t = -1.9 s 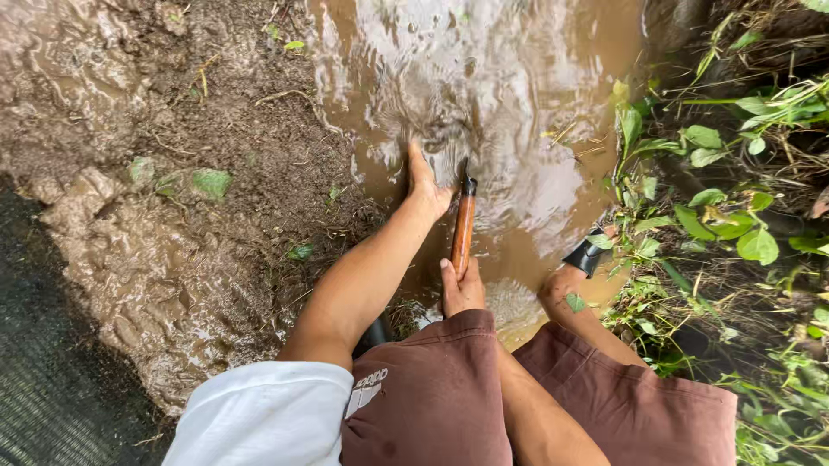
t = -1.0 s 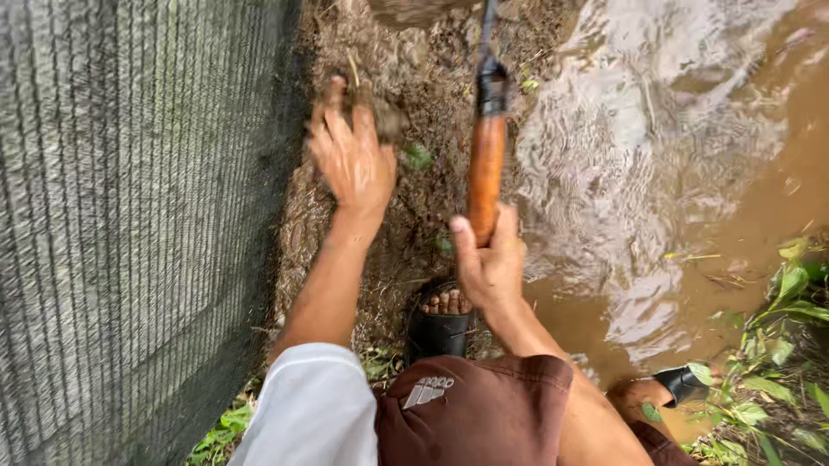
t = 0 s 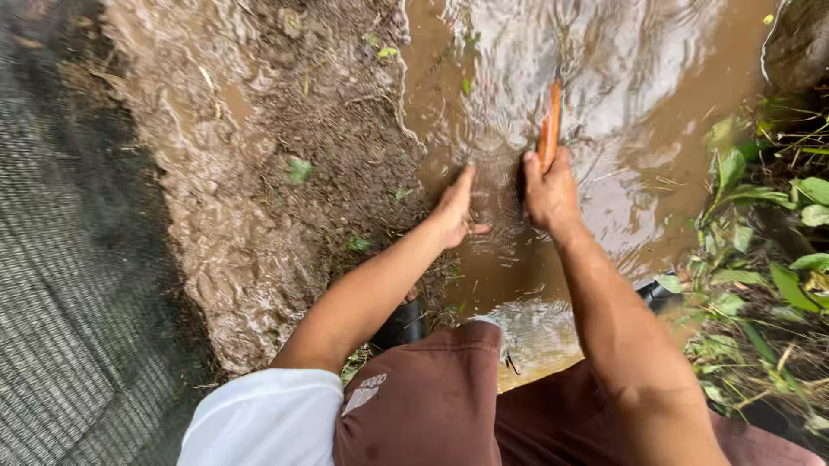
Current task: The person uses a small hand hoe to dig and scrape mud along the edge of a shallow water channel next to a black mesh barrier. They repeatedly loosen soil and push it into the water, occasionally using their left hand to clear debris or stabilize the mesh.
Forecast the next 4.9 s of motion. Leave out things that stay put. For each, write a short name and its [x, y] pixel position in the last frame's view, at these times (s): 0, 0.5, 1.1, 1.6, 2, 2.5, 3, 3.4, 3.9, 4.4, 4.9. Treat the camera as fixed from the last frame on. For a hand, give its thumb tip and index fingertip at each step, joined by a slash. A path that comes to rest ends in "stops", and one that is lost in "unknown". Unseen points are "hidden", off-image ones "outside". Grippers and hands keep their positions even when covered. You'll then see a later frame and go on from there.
small hand hoe with wooden handle: [553, 104] [540, 171] [503, 233] [422, 221] [319, 237] [323, 237] [310, 234] [423, 171] [801, 106] [805, 164] [716, 228]
clump of wet mud: hidden hidden hidden [343, 132] [171, 135] [194, 138] hidden hidden hidden hidden hidden
left hand: [470, 170]/[468, 183] [455, 185]/[474, 193] [453, 170]/[479, 177] [381, 124]/[359, 112] [241, 140]/[182, 121] [232, 129]/[183, 108] [294, 171]/[239, 120] [331, 180]/[247, 130] [540, 232]/[540, 182] [550, 210]/[542, 211] [616, 212]/[617, 222]
right hand: [529, 153]/[545, 154] [514, 225]/[526, 227] [479, 275]/[487, 282] [419, 289]/[433, 280] [354, 308]/[371, 277] [348, 312]/[367, 280] [343, 302]/[364, 271] [404, 266]/[422, 243] [738, 129]/[763, 133] [727, 217]/[749, 224] [670, 267]/[684, 272]

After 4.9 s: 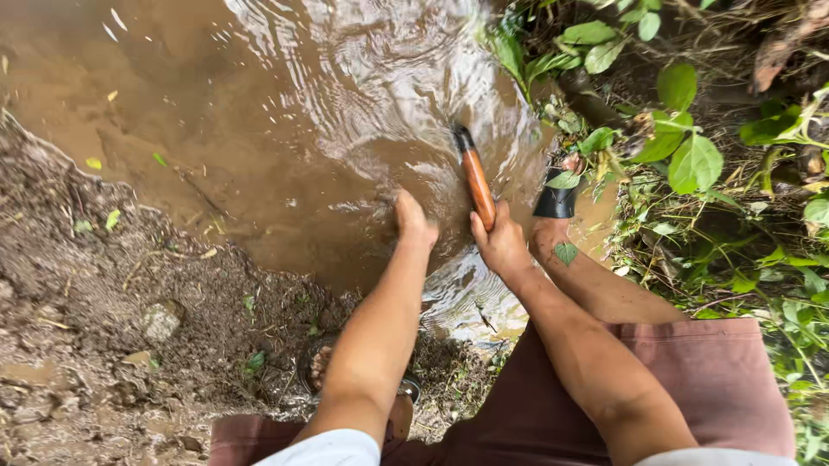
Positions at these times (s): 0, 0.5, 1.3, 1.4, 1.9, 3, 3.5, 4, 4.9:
small hand hoe with wooden handle: [473, 166] [438, 235] outside outside outside outside stops
left hand: [412, 185]/[424, 187] [385, 163]/[406, 163] outside outside outside [50, 301]/outside [33, 298]/outside outside outside
right hand: [475, 218]/[493, 208] [425, 285]/[430, 292] outside outside [188, 39]/[231, 37] unknown

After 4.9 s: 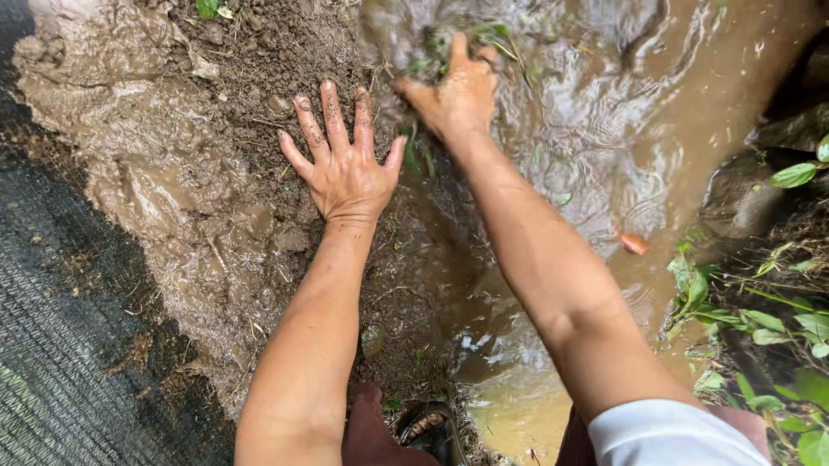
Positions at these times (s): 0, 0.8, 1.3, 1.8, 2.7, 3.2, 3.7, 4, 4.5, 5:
small hand hoe with wooden handle: [627, 241] [627, 241] [627, 241] [627, 241] [603, 146] [596, 120] [544, 190] [521, 238] [365, 301] [344, 292]
bunch of wet green weeds: [456, 54] [490, 107] [751, 114] hidden hidden hidden hidden hidden hidden hidden
clump of mud with grass bits: hidden hidden hidden hidden hidden hidden hidden hidden [296, 209] [116, 242]
left hand: [399, 139]/[361, 92] [429, 112]/[392, 57] [470, 86]/[436, 37] [407, 111]/[371, 62] [506, 177]/[470, 167] [473, 169]/[485, 183] [469, 143]/[490, 152] [481, 137]/[509, 142] [275, 208]/[308, 183] [184, 224]/[88, 206]
right hand: [407, 78]/[454, 36] [466, 123]/[499, 90] [792, 213]/[803, 120] [815, 205]/outside unknown

